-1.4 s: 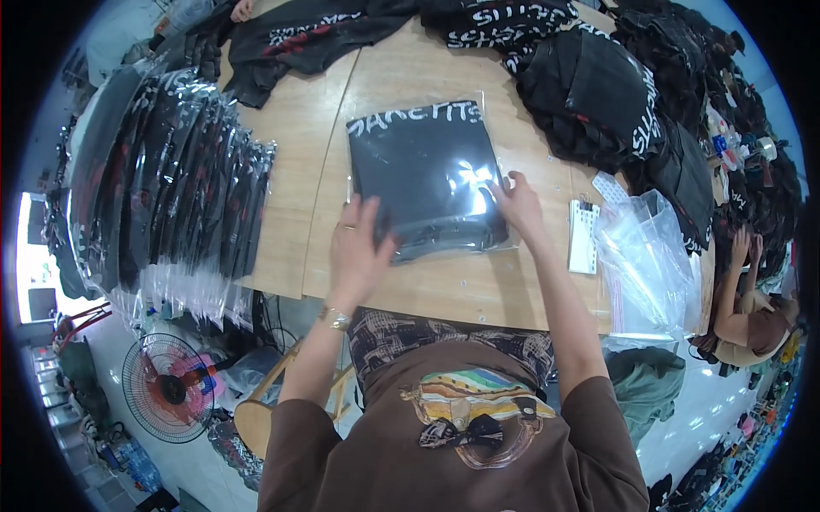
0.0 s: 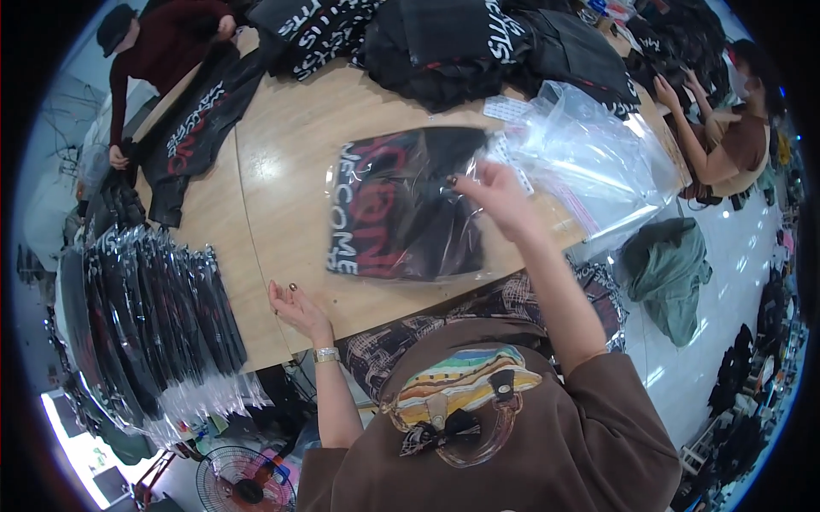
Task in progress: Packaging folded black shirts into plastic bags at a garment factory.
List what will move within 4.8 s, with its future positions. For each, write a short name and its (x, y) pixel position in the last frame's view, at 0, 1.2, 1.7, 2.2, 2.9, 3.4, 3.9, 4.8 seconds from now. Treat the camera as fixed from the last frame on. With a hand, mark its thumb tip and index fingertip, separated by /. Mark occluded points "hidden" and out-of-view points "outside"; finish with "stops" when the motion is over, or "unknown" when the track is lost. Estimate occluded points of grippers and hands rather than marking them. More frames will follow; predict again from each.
black shirt sealed in clear bag: (407, 205) (616, 309) (608, 289) stops
folded black printed shirt: (442, 32) (442, 32) (442, 32) (433, 29) (423, 33) (424, 100) (398, 215) (369, 236)
left hand: (292, 288)/(272, 284) (308, 271)/(287, 258) (416, 225)/(406, 204) (409, 181)/(394, 172) (374, 83)/(372, 88) (348, 135)/(325, 142) (345, 231)/(327, 236) (390, 310)/(374, 286)
right hand: (456, 184)/(466, 193) (606, 308)/(601, 313) (624, 115)/(627, 115) (485, 39)/(486, 47) (422, 59)/(417, 78) (441, 146)/(442, 141) (450, 224)/(455, 213) (560, 244)/(564, 237)

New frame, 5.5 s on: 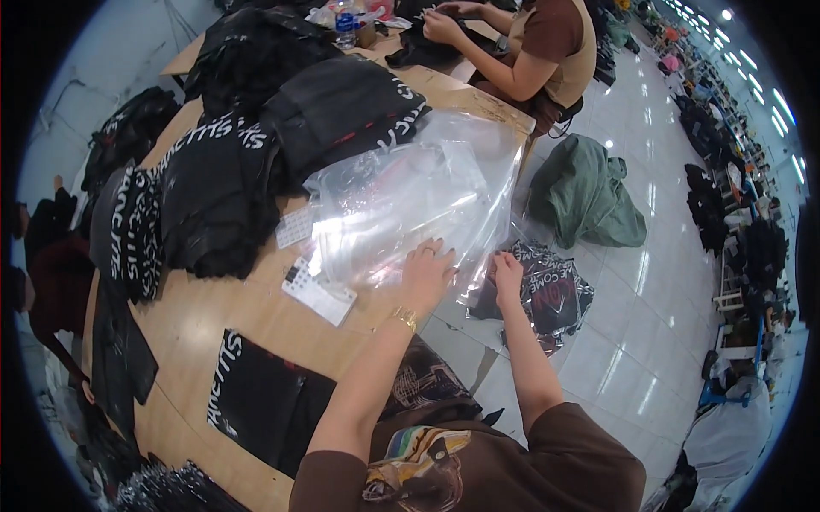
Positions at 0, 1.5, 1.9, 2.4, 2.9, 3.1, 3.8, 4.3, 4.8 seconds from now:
clear plastic bag: (429, 205) (116, 364) (230, 412) (224, 405) (228, 394) (220, 385) (215, 387) (213, 368) (177, 312)
left hand: (451, 266)/(452, 254) (122, 449)/(122, 439) (272, 398)/(261, 393) (251, 428)/(239, 425) (276, 413)/(256, 406) (279, 408)/(268, 404) (241, 408)/(240, 409) (244, 428)/(233, 419) (203, 385)/(187, 373)
right hand: (494, 252)/(491, 254) (144, 364)/(142, 359) (252, 337)/(265, 349) (258, 355)/(262, 355) (272, 345)/(280, 345) (267, 338)/(278, 340) (273, 359)/(254, 334) (272, 337)/(279, 331) (232, 293)/(238, 285)

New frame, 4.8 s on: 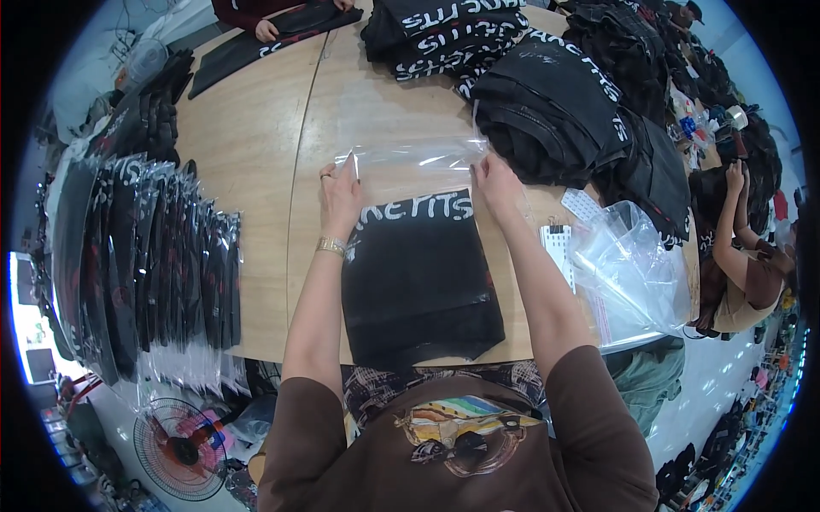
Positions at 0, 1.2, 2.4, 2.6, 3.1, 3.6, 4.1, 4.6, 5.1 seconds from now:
folded black printed shirt: (418, 275) (418, 275) (418, 275) (418, 275) (415, 267) (409, 273) (417, 293) (404, 270) (394, 228)
clear plastic bag: (410, 115) (420, 135) (399, 142) (402, 143) (400, 150) (380, 165) (399, 190) (388, 201) (386, 192)
left hand: (350, 183)/(350, 159) (382, 193)/(385, 165) (337, 213)/(344, 196) (340, 221)/(334, 204) (340, 218)/(326, 216) (327, 244)/(328, 253) (333, 274)/(337, 274) (324, 279)/(326, 287) (325, 276)/(328, 282)
right hand: (475, 169)/(484, 170) (484, 223)/(487, 228) (378, 208)/(380, 202) (384, 202)/(385, 189) (479, 208)/(485, 197) (467, 209)/(463, 208) (492, 244)/(493, 251) (484, 250)/(486, 254) (488, 233)/(488, 235)

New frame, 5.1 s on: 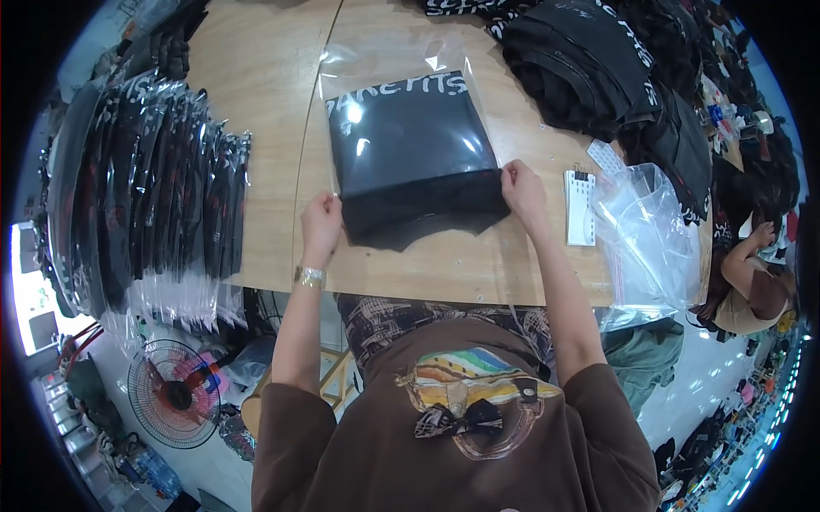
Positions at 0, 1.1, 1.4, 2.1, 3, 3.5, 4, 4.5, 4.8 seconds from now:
folded black printed shirt: (413, 160) (399, 145) (396, 142) (409, 165) (404, 168) (398, 112) (406, 123) (411, 126) (414, 126)
clear plastic bag: (407, 122) (397, 122) (397, 116) (415, 127) (399, 119) (399, 100) (412, 142) (419, 153) (420, 154)
thin adhesive backing strip: hidden hidden hidden hidden hidden hidden hidden (486, 237) (456, 245)
left hand: (336, 205)/(338, 212) (391, 192)/(390, 164) (371, 173)/(377, 156) (356, 209)/(353, 193) (331, 219)/(334, 226) (333, 200)/(336, 207) (349, 236)/(349, 239) (358, 253)/(362, 260) (364, 258)/(368, 271)
right hand: (509, 175)/(509, 177) (411, 172)/(413, 158) (405, 178)/(402, 154) (443, 253)/(441, 231) (493, 184)/(492, 192) (495, 155)/(492, 167) (513, 189)/(510, 197) (432, 249)/(433, 238) (374, 268)/(377, 261)

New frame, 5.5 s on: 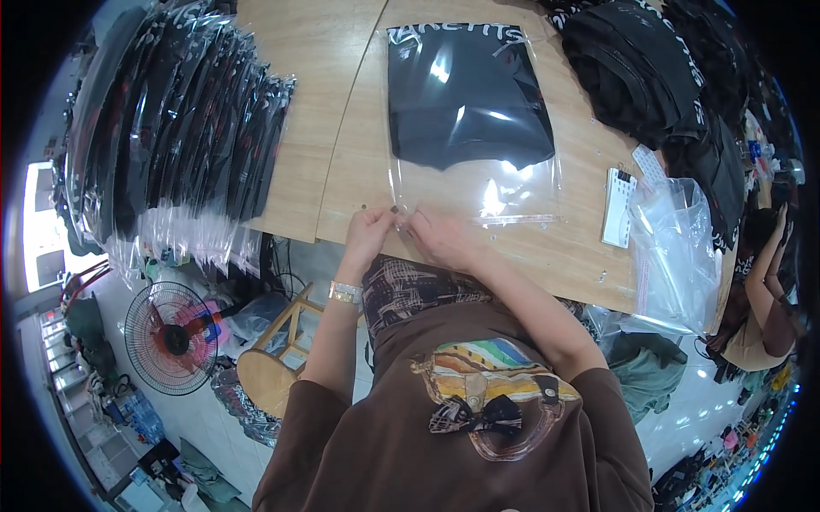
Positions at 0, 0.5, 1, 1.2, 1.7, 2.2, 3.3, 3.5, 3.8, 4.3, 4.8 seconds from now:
folded black printed shirt: (466, 96) (464, 96) (458, 99) (453, 104) (453, 101) (453, 114) (450, 120) (449, 118) (447, 118) (484, 82) (472, 118)
clear plastic bag: (470, 122) (466, 122) (460, 122) (455, 126) (454, 119) (454, 127) (450, 120) (449, 118) (447, 118) (484, 82) (476, 121)
thin adhesive backing strip: (493, 220) (494, 220) hidden hidden hidden hidden (544, 200) (556, 188) (574, 168) (605, 131) (636, 93)
left hand: (392, 212)/(397, 226) (391, 211)/(394, 225) (383, 216)/(386, 230) (373, 217)/(372, 230) (378, 200)/(385, 193) (372, 208)/(371, 206) (366, 181)/(356, 175) (387, 163)/(370, 140) (411, 168)/(396, 129) (348, 152)/(326, 141) (341, 154)/(325, 141)
right hand: (414, 236)/(416, 227) (404, 228)/(405, 218) (684, 252)/(680, 243) (754, 343)/(756, 340) (567, 205)/(568, 195) (551, 216)/(550, 210) (554, 158)/(560, 163) (533, 142)/(553, 123) (524, 143)/(547, 123) (542, 34)/(544, 34) (451, 211)/(459, 199)

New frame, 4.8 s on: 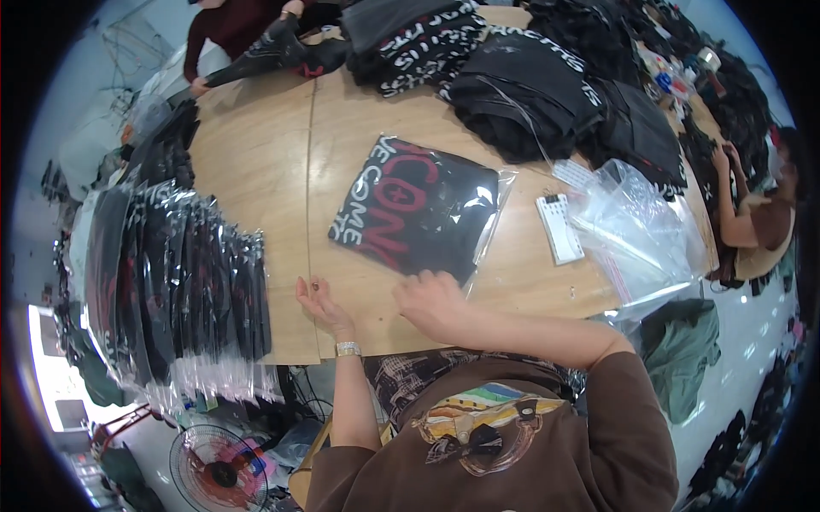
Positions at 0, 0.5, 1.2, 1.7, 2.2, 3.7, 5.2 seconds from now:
folded black printed shirt: (418, 211) (405, 212) (719, 380) (613, 349) stops
clear plastic bag: (423, 212) (408, 213) (721, 381) (613, 349) stops
folded black printed shirt: (523, 87) (523, 87) (523, 87) (523, 87) (523, 87) (417, 250) (425, 248)
clear plastic bag: hidden hidden hidden (638, 242) (638, 242) (638, 242) (659, 233)
left hand: (318, 286)/(302, 279) (317, 278)/(302, 273) (323, 272)/(307, 264) (350, 268)/(327, 257) (437, 229)/(418, 212) (366, 305)/(341, 295) (451, 261)/(446, 251)
right hand: (415, 302)/(417, 291) (477, 232)/(480, 247) (752, 425)/(754, 415) (598, 428)/(593, 431) (616, 128)/(614, 127) (505, 262)/(513, 251) (692, 158)/(691, 170)

